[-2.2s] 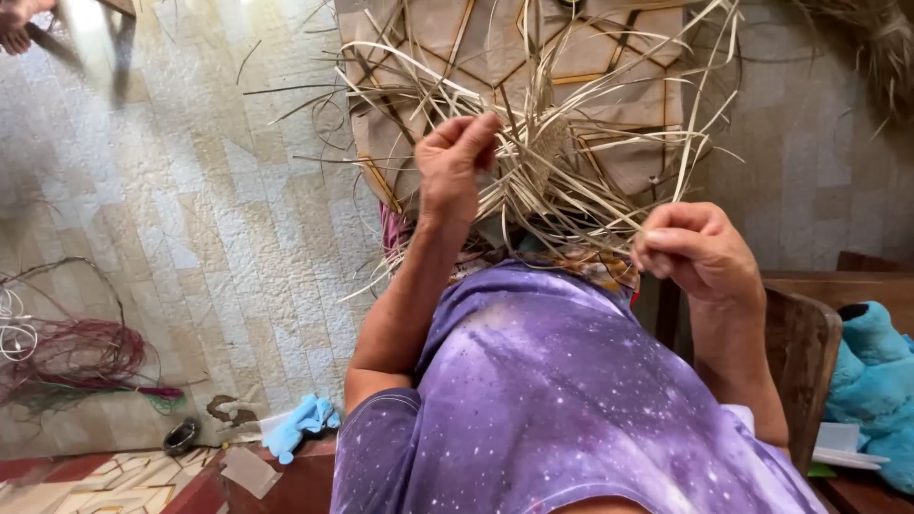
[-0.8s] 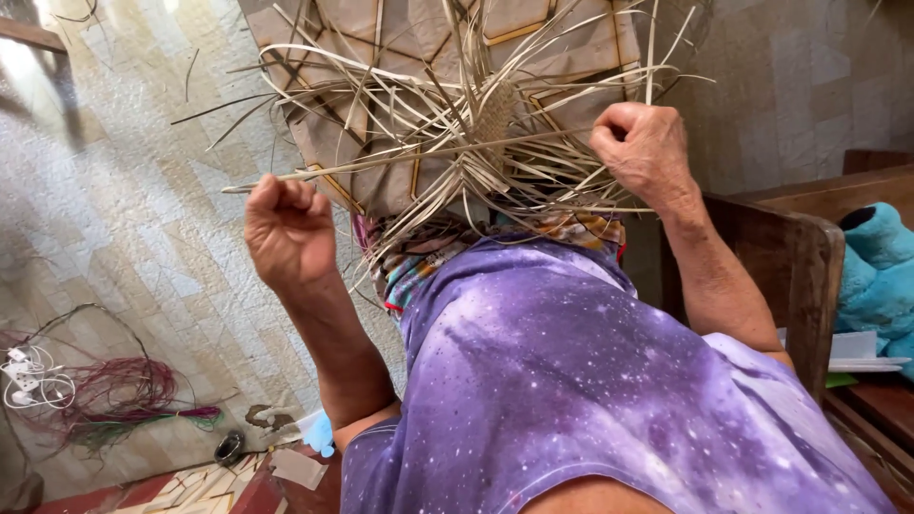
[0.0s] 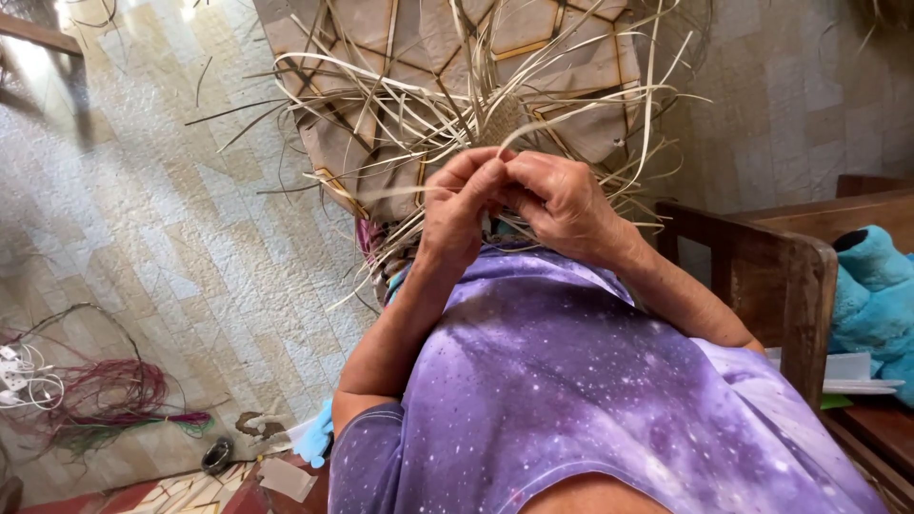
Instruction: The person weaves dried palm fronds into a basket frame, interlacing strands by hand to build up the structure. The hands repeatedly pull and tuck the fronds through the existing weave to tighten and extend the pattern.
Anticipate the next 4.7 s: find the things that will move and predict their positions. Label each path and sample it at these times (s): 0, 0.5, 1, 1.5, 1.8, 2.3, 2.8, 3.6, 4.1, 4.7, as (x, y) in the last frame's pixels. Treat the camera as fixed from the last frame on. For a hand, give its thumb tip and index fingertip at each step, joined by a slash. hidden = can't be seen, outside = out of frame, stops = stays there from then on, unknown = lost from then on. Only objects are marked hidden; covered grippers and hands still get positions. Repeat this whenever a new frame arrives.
long dried palm strip: (503, 151) (442, 182) (450, 197) (525, 205) (479, 261) (422, 199) (488, 251) (491, 200) (446, 176) (412, 101)
left hand: (497, 163)/(507, 154) (321, 107)/(316, 108) (307, 94)/(290, 97) (514, 220)/(519, 202) (436, 175)/(441, 167) (291, 169)/(292, 162) (278, 166)/(230, 164) (486, 196)/(486, 195) (377, 172)/(371, 173) (284, 159)/(304, 167)
right hand: (494, 193)/(491, 187) (563, 246)/(567, 241) (576, 263)/(573, 256) (531, 211)/(535, 209) (523, 231)/(533, 229) (571, 245)/(574, 245) (562, 213)/(572, 206) (495, 202)/(495, 203) (540, 174)/(534, 175) (570, 166)/(569, 162)

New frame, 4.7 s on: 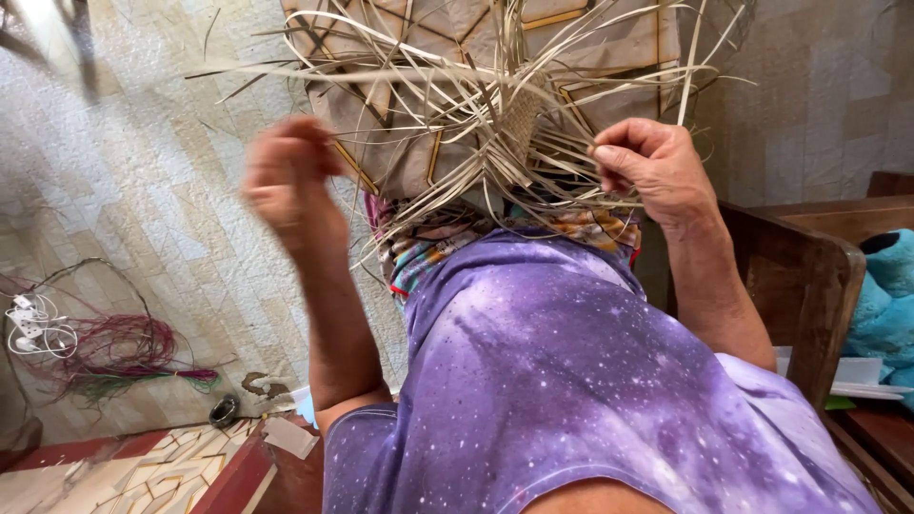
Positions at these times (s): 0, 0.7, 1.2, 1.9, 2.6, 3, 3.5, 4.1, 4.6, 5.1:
long dried palm strip: (428, 74) (415, 107) (391, 110) (399, 101) (397, 118) (398, 116) (392, 135) (409, 96) (420, 83) (413, 79)
left hand: (287, 137)/(309, 145) (496, 130)/(496, 130) (461, 126)/(460, 135) (484, 123)/(471, 139) (490, 132)/(485, 143) (496, 133)/(493, 136) (485, 157)/(480, 160) (498, 132)/(487, 144) (518, 127)/(505, 135) (492, 113)/(470, 114)
right hand: (595, 155)/(595, 150) (513, 147)/(517, 141) (532, 133)/(525, 129) (514, 144)/(515, 134) (516, 155)/(513, 152) (548, 170)/(544, 176) (568, 166)/(567, 138) (554, 151)/(544, 138) (528, 153)/(534, 145) (516, 156)/(517, 149)

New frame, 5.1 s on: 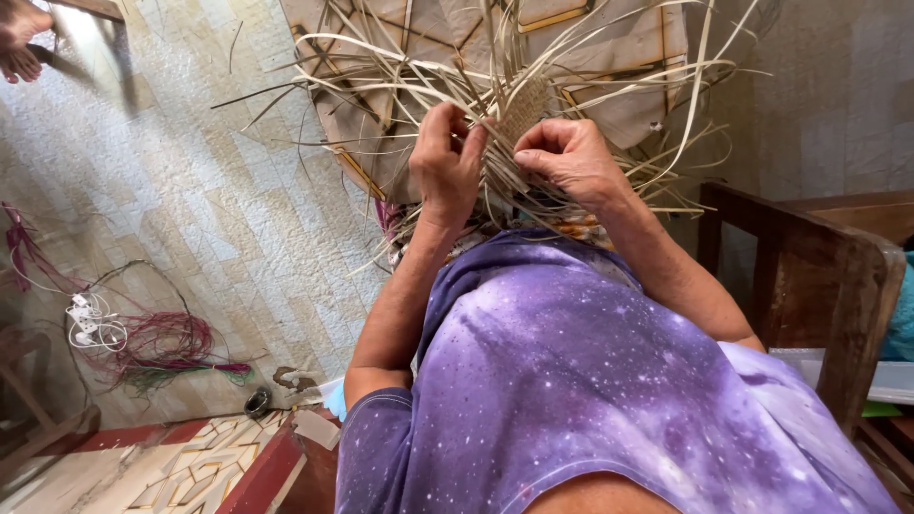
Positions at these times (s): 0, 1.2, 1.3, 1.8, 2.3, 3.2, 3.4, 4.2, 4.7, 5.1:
partly woven palm basket: (521, 111) (520, 115) (519, 113) (514, 107) (512, 115) (513, 115) (507, 118) (510, 119) (518, 126) (512, 131)
left hand: (487, 117)/(465, 119) (495, 147)/(496, 149) (496, 143)/(495, 149) (497, 134)/(493, 139) (493, 141)/(492, 148) (497, 145)/(493, 141) (501, 157)/(483, 154) (496, 150)/(484, 154) (485, 150)/(483, 147) (495, 230)/(494, 234)
right hand: (513, 159)/(514, 151) (508, 149)/(509, 152) (507, 150)/(509, 151) (504, 140)/(485, 126) (500, 146)/(508, 140) (500, 192)/(478, 153) (485, 158)/(508, 167) (502, 149)/(506, 157) (491, 196)/(497, 165) (489, 193)/(496, 163)

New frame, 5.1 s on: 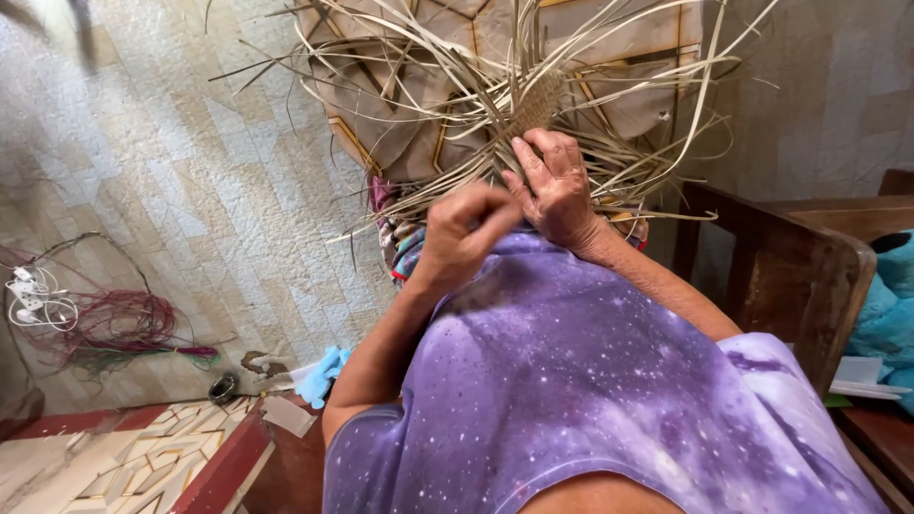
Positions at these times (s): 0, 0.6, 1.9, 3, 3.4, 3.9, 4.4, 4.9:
partly woven palm basket: (533, 109) (532, 113) (539, 121) (547, 128) (546, 126) (541, 125) (540, 127) (547, 134)
left hand: (514, 210)/(512, 214) (501, 154)/(497, 148) (508, 154)/(506, 158) (525, 153)/(521, 153) stops
right hand: (504, 173)/(514, 141) (509, 176)/(512, 146) (518, 191)/(522, 186) (543, 163)/(528, 157) (535, 151)/(524, 147) (519, 147)/(529, 144) (536, 173)/(534, 167) (560, 170)/(563, 145)

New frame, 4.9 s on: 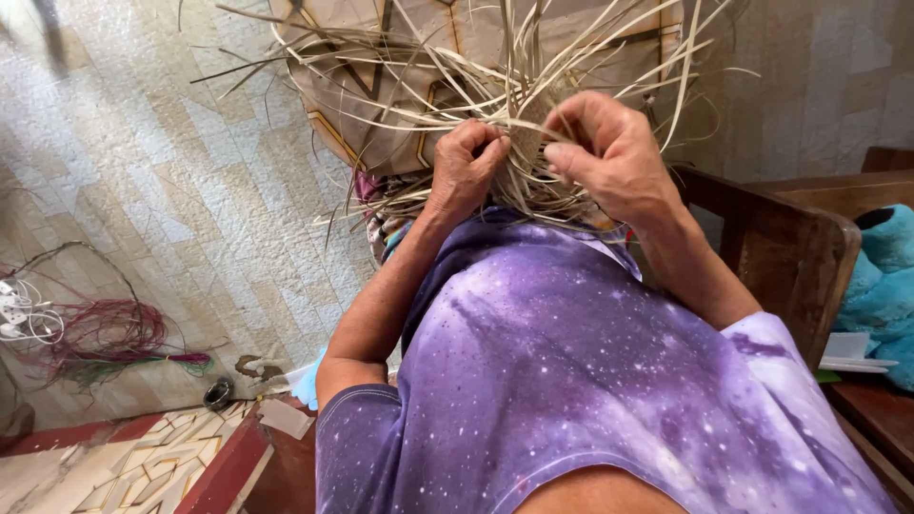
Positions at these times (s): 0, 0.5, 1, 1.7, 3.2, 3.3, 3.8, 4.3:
partly woven palm basket: (528, 120) (534, 119) (534, 121) (536, 100) (529, 84) (522, 83) stops
left hand: (505, 140)/(503, 144) (513, 143)/(511, 145) (509, 143)/(508, 147) (512, 139)/(512, 139) (520, 115)/(508, 113) (510, 115)/(499, 116) (499, 119)/(497, 114) (495, 105)/(493, 107)
right hand: (542, 155)/(545, 129) (530, 169)/(531, 163) (540, 140)/(523, 118) (520, 133)/(510, 121) (517, 139)/(507, 113) (509, 131)/(497, 110) (501, 112)/(489, 102) (501, 130)/(512, 123)

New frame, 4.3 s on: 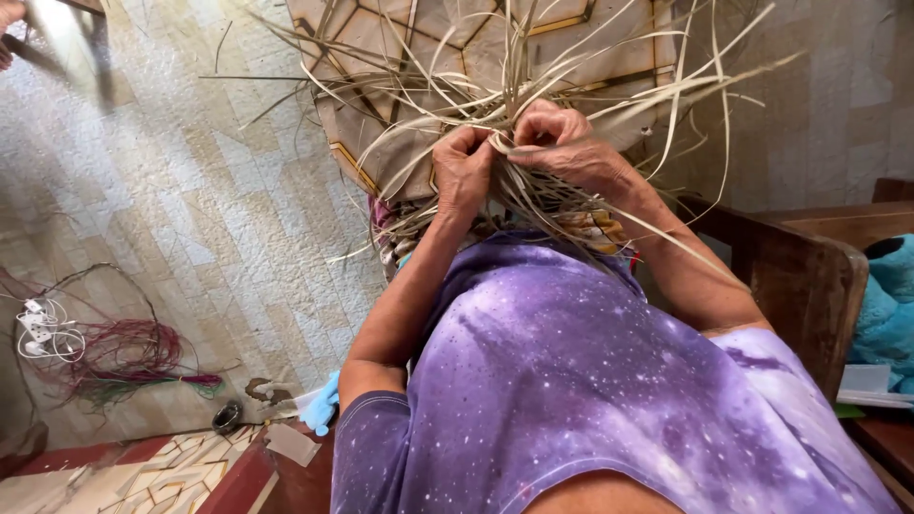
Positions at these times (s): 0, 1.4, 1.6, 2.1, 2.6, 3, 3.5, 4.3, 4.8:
partly woven palm basket: (526, 117) (526, 132) (530, 137) (521, 141) (526, 140) (520, 145) (530, 141) stops
left hand: (501, 134)/(500, 137) (515, 192)/(492, 129) (501, 155)/(490, 157) (495, 168)/(491, 163) (499, 168)/(499, 171) (503, 161)/(504, 163) (507, 170)/(506, 172) (516, 174)/(514, 174) (517, 168)/(517, 170)
right hand: (507, 157)/(517, 151) (502, 189)/(528, 177) (500, 190)/(529, 179) (499, 203)/(522, 179) (512, 167)/(504, 162) (500, 147)/(500, 145) (517, 201)/(522, 198) (527, 180)/(525, 176) (523, 179)/(526, 179)

